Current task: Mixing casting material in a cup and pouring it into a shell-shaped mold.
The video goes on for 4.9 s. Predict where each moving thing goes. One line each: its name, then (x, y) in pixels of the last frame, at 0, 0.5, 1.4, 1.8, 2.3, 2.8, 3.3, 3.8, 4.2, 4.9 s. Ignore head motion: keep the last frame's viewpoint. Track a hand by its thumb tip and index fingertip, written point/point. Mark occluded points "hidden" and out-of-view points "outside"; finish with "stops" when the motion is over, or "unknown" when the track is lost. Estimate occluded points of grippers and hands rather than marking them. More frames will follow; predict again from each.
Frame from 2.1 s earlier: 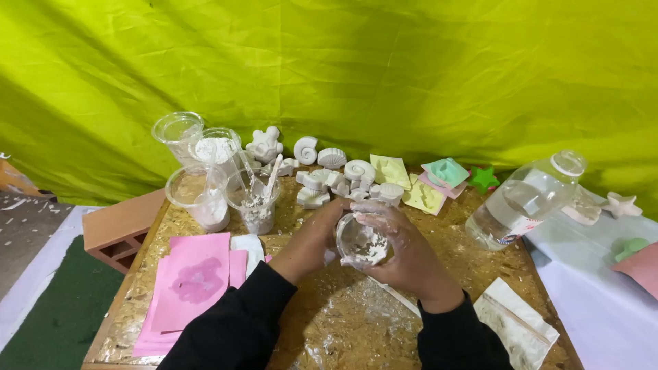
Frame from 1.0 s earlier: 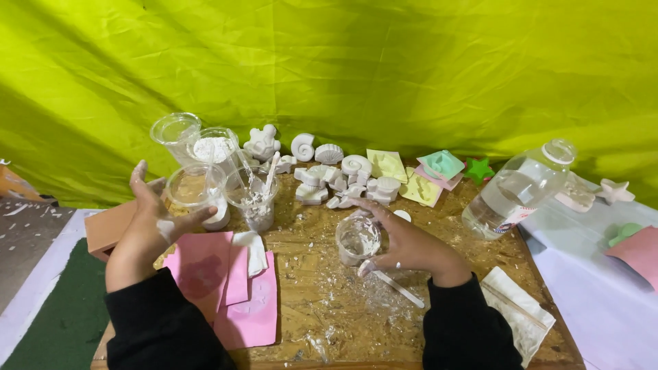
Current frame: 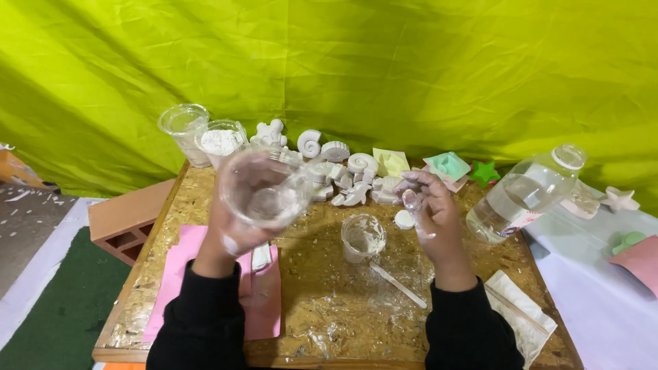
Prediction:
large clear cup with a little plaster powder: (265, 191) (333, 219) (336, 222) (340, 222) (343, 222) (334, 210) (319, 198) (325, 202) (331, 209) (344, 226)
clear plastic spoon: hidden (348, 237) (334, 231) (347, 230) (360, 214) (389, 198) (407, 197) (379, 224) (410, 201) (349, 233)
left hand: (286, 233)/(258, 148) (346, 241)/(320, 189) (343, 231)/(321, 199) (347, 239)/(329, 201) (354, 251)/(330, 197) (347, 242)/(316, 186) (334, 224)/(298, 176) (341, 234)/(306, 181) (342, 241)/(311, 185) (348, 252)/(339, 202)
right hand: (407, 193)/(406, 174) (387, 270)/(363, 222) (367, 238)/(348, 234) (368, 235)/(362, 232) (395, 201)/(391, 198) (435, 183)/(430, 179) (445, 178)/(443, 172) (391, 225)/(382, 218) (445, 199)/(444, 190) (359, 236)/(353, 238)

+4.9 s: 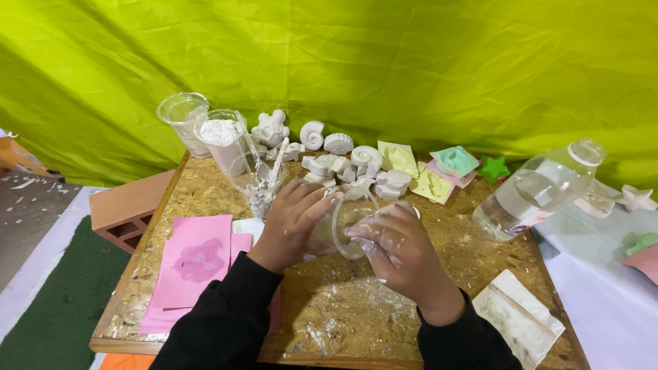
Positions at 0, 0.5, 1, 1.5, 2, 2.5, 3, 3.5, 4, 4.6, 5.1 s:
large clear cup with a little plaster powder: (344, 223) (348, 219) (346, 218) (340, 208) (321, 186) (320, 187) (334, 205) (348, 220) (352, 224) (352, 218) (347, 213)
clear plastic spoon: (350, 231) (362, 215) (364, 209) (386, 197) (412, 195) (378, 227) (425, 214) (385, 211) (358, 226) (374, 207) (376, 200)
left hand: (348, 250)/(339, 198) (353, 245)/(345, 190) (352, 245)/(343, 185) (345, 240)/(330, 178) (333, 214)/(296, 159) (335, 218)/(297, 161) (342, 236)/(312, 179) (348, 246)/(340, 194) (353, 250)/(354, 200) (352, 248)/(345, 191) (353, 239)/(340, 181)
right hand: (360, 234)/(353, 236) (379, 210)/(372, 205) (395, 194)/(390, 194) (432, 184)/(424, 183) (460, 178)/(453, 176) (383, 229)/(376, 229) (496, 217)/(491, 217) (413, 223)/(412, 220) (367, 228)/(362, 225) (412, 194)/(407, 193) (413, 198)/(411, 197)

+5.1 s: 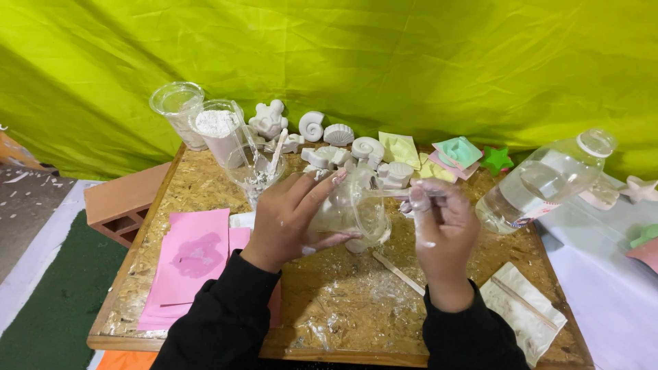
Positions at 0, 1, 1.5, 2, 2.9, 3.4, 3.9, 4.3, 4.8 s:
large clear cup with a little plaster powder: (350, 207) (342, 201) (285, 170) (265, 162) (267, 163) (152, 157) (169, 167) stops
clear plastic spoon: (380, 193) (390, 191) (421, 186) (385, 212) hidden hidden hidden hidden hidden
left hand: (356, 233)/(343, 174) (353, 230)/(329, 166) (315, 193)/(256, 154) (299, 187)/(226, 140) (305, 188)/(251, 127) (202, 152)/(132, 139) (201, 156)/(126, 146) (238, 145)/(219, 147) (241, 150)/(226, 147)
right hand: (418, 191)/(416, 190) (438, 179)/(434, 177) (472, 168)/(466, 162) (390, 206)/(387, 201) (419, 201)/(437, 171) (442, 173)/(453, 162) (444, 172)/(454, 162) (501, 186)/(519, 171) (532, 182)/(534, 172)

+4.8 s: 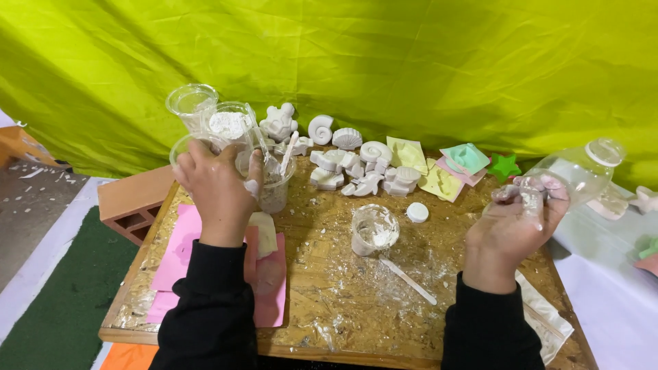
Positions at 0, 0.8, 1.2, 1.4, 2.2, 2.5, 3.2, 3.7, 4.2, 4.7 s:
plaster-smeared clear plastic spoon: (260, 140) (248, 149) (251, 150) (249, 149) (236, 154) (221, 145) (205, 142) (254, 151) hidden hidden
clear plastic water bottle: (571, 180) (571, 180) (571, 180) (571, 180) (571, 180) (571, 180) (571, 180) (571, 180) (571, 180) (585, 202)
left hand: (254, 151)/(239, 148) (236, 140)/(232, 142) (242, 142)/(237, 142) (234, 139)/(223, 145) (219, 138)/(198, 143) (203, 136)/(183, 144) (188, 132)/(165, 138) (224, 142)/(222, 148) (332, 211)/(315, 213) (366, 270)/(351, 227)
right hand: (540, 189)/(543, 179) (512, 185)/(525, 183) (505, 180)/(513, 178) (485, 177)/(498, 169) (371, 212)/(370, 205) (268, 195)/(263, 182) (279, 163)/(275, 167) (479, 159)/(485, 143) (526, 198)/(625, 198) (510, 195)/(597, 188)

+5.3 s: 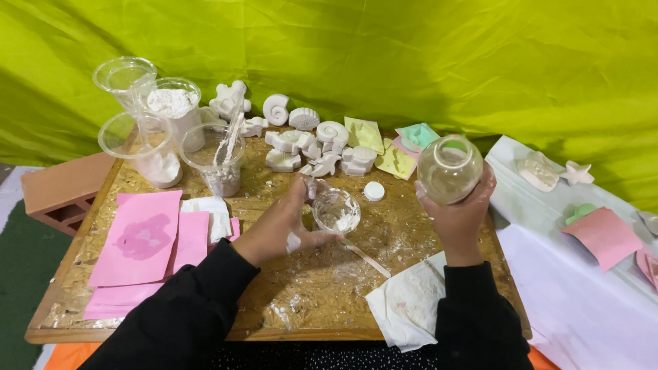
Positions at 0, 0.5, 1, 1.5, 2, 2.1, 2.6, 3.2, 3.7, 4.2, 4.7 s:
small plaster-stained mixing cup: (335, 212) (336, 211) (334, 213) (333, 214) (333, 214) (332, 215) (334, 214) (334, 216) (333, 219) (329, 223) (327, 228)
clear plastic water bottle: (450, 172) (405, 189) (405, 191) (403, 191) (405, 190) (406, 190) (407, 189) (423, 180) (496, 173) stops
stained white paper towel: (407, 302) (407, 302) (407, 302) (407, 302) (407, 302) (407, 302) (407, 302) (407, 302) (407, 302) (413, 302) (434, 266)
left hand: (333, 241)/(322, 193) (334, 240)/(324, 189) (334, 240)/(322, 187) (330, 240)/(316, 198) (331, 241)/(317, 197) (330, 242)/(316, 196) (331, 242)/(317, 195) (330, 243)/(317, 195) (328, 251)/(323, 196) (327, 255)/(315, 179) (289, 193)/(318, 191)
right hand: (418, 188)/(478, 162) (392, 206)/(428, 175) (399, 200)/(419, 177) (402, 197)/(416, 177) (401, 194)/(418, 175) (401, 193)/(419, 175) (401, 194)/(418, 174) (404, 189)/(445, 165) (467, 180)/(540, 172) (435, 313)/(426, 279) (422, 271)/(425, 243)

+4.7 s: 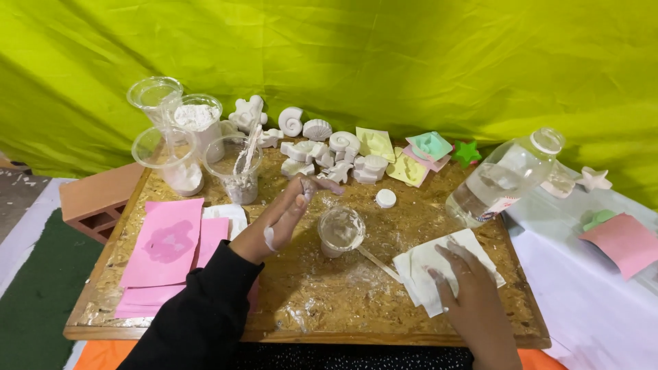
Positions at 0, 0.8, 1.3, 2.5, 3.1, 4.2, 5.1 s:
small plaster-stained mixing cup: (340, 231) (340, 231) (343, 228) (339, 220) (335, 219) (337, 217) (336, 214)
plaster-smeared clear plastic spoon: hidden (357, 212) (359, 217) (348, 215) (343, 216) (346, 222) (342, 211)
stained white paper towel: (447, 270) (466, 263) stops
left hand: (306, 196)/(332, 195) (335, 265)/(302, 170) (340, 263)/(346, 217) (344, 238)/(343, 191) (340, 236)/(343, 189) (342, 234)/(341, 188) (341, 226)/(342, 209)
right hand: (434, 274)/(438, 247) (368, 211)/(363, 203) (353, 221)/(349, 214) (355, 217)/(350, 215) (340, 221)/(332, 217) (348, 232)/(339, 230) (362, 216)/(351, 219)

